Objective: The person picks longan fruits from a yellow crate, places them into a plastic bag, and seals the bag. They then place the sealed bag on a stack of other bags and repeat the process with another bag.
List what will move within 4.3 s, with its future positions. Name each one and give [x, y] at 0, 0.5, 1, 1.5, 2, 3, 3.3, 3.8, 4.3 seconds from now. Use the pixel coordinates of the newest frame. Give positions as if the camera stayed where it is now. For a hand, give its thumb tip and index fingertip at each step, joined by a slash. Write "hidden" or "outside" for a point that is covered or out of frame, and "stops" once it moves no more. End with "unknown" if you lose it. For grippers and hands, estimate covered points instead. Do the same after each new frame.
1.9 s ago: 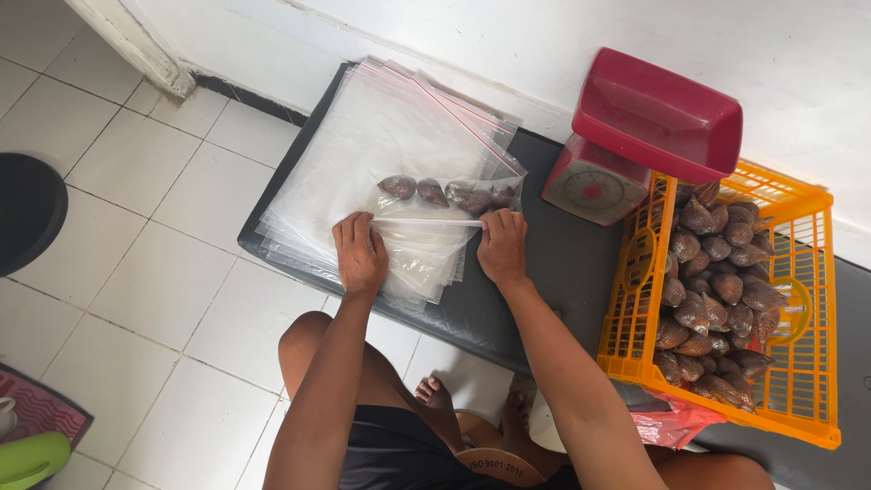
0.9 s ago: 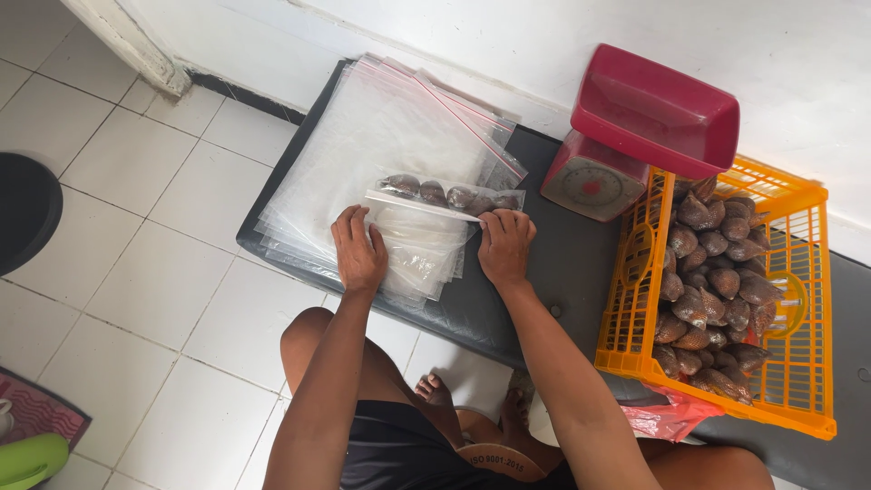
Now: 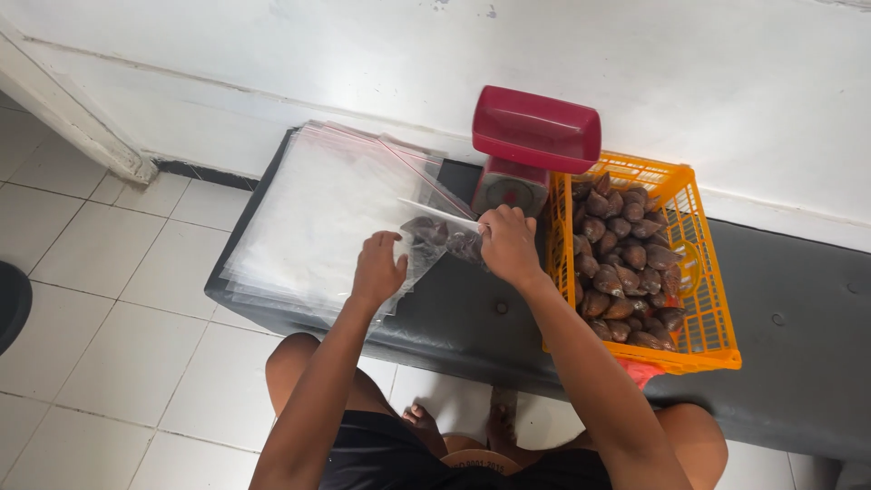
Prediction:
clear zip bag filled with brown fruits: [446, 234] [490, 247] [519, 258] [586, 279] [765, 308] [742, 215] [752, 211] [738, 220] [738, 220]
left hand: [406, 258]/[399, 239] [420, 240]/[403, 223] [506, 247]/[506, 238] [572, 259]/[555, 265] [728, 307]/[752, 299] [710, 226]/[715, 203] [713, 221]/[714, 207] [683, 238]/[703, 233] [451, 270]/[460, 260]
right hand: [483, 230]/[482, 231] [536, 241]/[536, 246] [556, 247]/[554, 254] [633, 268]/[633, 277] [833, 307]/[830, 308] [770, 221]/[779, 209] [776, 269]/[789, 262] [731, 305]/[733, 297] [616, 286]/[609, 280]

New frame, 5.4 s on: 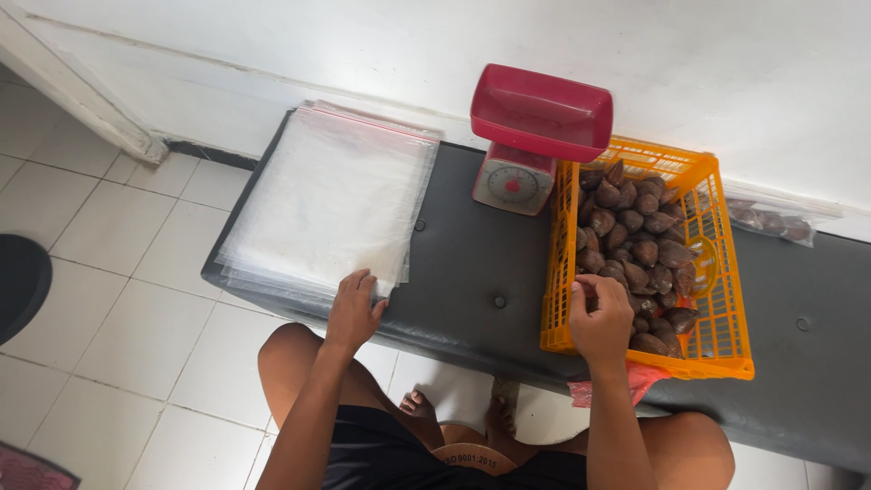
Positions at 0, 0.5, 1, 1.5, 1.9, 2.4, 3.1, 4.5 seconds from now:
left hand: [384, 302]/[375, 280] [326, 274]/[330, 260] [331, 281]/[335, 263] [332, 278]/[338, 263] [330, 277]/[337, 265] [321, 247]/[329, 248] [334, 258]/[334, 254] [337, 258]/[334, 256]

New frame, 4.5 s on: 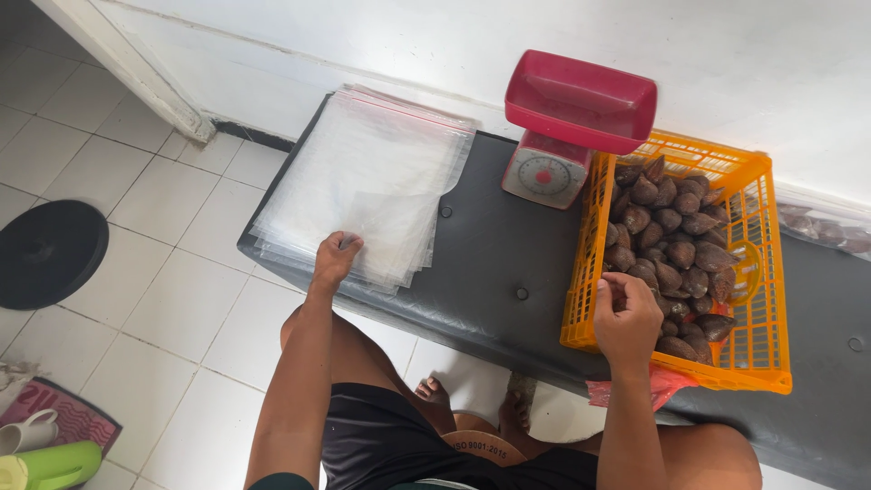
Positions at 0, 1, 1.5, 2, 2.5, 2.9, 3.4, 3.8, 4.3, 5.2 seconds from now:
left hand: [362, 242]/[359, 240] [426, 235]/[430, 215] [610, 268]/[621, 256] [635, 235]/[649, 231] [631, 237]/[643, 236] [629, 234]/[642, 239] [620, 225]/[642, 235] [619, 225]/[642, 236] [621, 227]/[641, 240] [634, 236]/[648, 248]
right hand: [604, 283]/[604, 279] [606, 283]/[607, 283] [614, 278]/[610, 280] [642, 280]/[634, 277] [629, 284]/[626, 276] [647, 282]/[643, 275] [749, 254]/[743, 249] [688, 261]/[694, 259] [672, 292]/[662, 277] [673, 285]/[671, 269]

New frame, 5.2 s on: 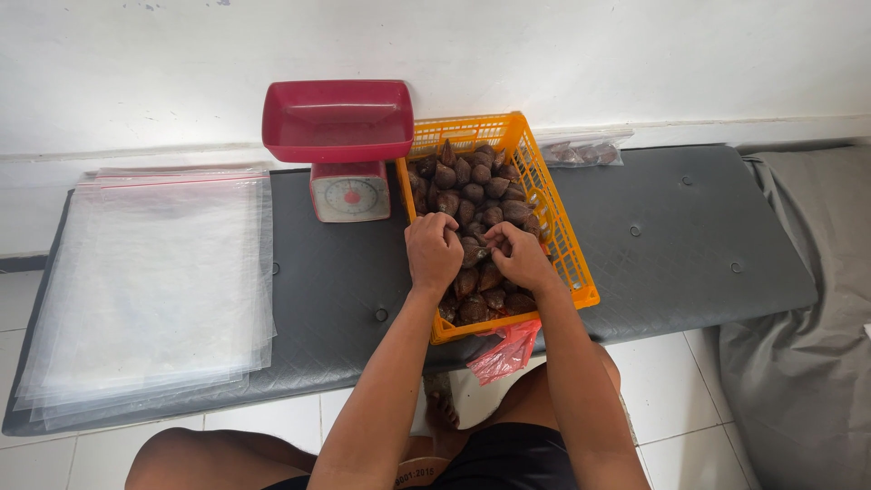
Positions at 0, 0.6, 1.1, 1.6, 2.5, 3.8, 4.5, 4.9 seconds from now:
brown teardrop-shaped fruit: [471, 252] [478, 247] [487, 232] [444, 184] [316, 127] stops
left hand: [442, 226]/[456, 232] [451, 230]/[456, 224] [485, 247]/[470, 221] [458, 200]/[439, 188] [302, 132]/[293, 133] [265, 313]/[242, 301] [234, 323]/[200, 302] [110, 373]/[64, 355]
right hand: [494, 252]/[487, 239] [499, 242]/[497, 231] [509, 226]/[509, 219] [504, 219]/[507, 225] [506, 213]/[508, 224] [508, 217]/[510, 225] [503, 223]/[507, 231] [506, 225]/[510, 229]

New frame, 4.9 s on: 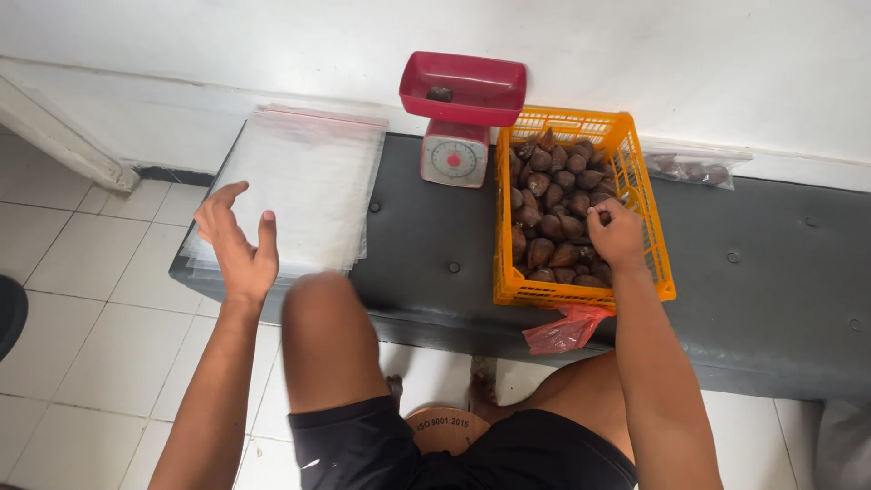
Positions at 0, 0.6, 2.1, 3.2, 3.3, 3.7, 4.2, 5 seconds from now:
brown teardrop-shaped fruit: hidden hidden [584, 204] [468, 83] [468, 87] [459, 84] stops
left hand: [268, 213]/[247, 188] [463, 181]/[464, 156] [466, 221]/[469, 209] [449, 175]/[453, 164] [451, 172]/[455, 161] [454, 171]/[457, 167] [449, 189]/[453, 197] [449, 201]/[456, 198]
right hand: [591, 209]/[594, 214] [569, 213]/[571, 213] [571, 212]/[578, 194] [465, 95]/[465, 76] [466, 98]/[465, 81] [492, 61]/[488, 56] [634, 166]/[635, 160] [591, 203]/[597, 186]

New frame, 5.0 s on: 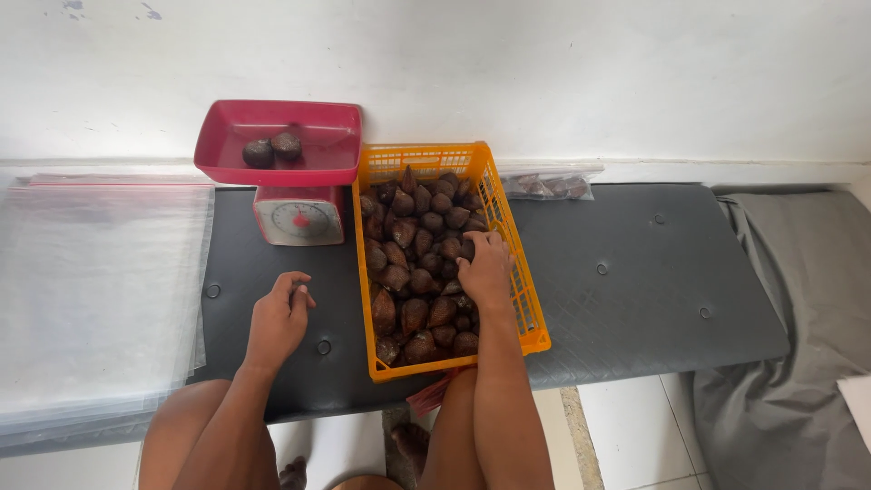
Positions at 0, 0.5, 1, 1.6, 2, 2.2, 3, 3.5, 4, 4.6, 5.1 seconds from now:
dark brown teardrop-shaped fruit: [468, 250] [465, 252] [468, 248] [440, 218] [313, 133] [321, 139] [308, 156] stops
left hand: [299, 288]/[307, 281] [298, 286]/[306, 277] [303, 273]/[309, 261] [275, 250]/[273, 231] [271, 247]/[268, 231] [274, 247]/[273, 230] [286, 258]/[285, 242] [298, 277]/[300, 262] [300, 278]/[302, 262] [303, 289]/[306, 272] [303, 292]/[305, 277]
right hand: [462, 259]/[465, 238] [456, 253]/[468, 235] [457, 256]/[470, 234] [422, 205]/[444, 186] [312, 146]/[315, 117] [319, 153]/[323, 129] [463, 243]/[464, 240] [462, 258]/[463, 256] [390, 295]/[388, 266] [403, 274]/[400, 272] [406, 274]/[401, 270]

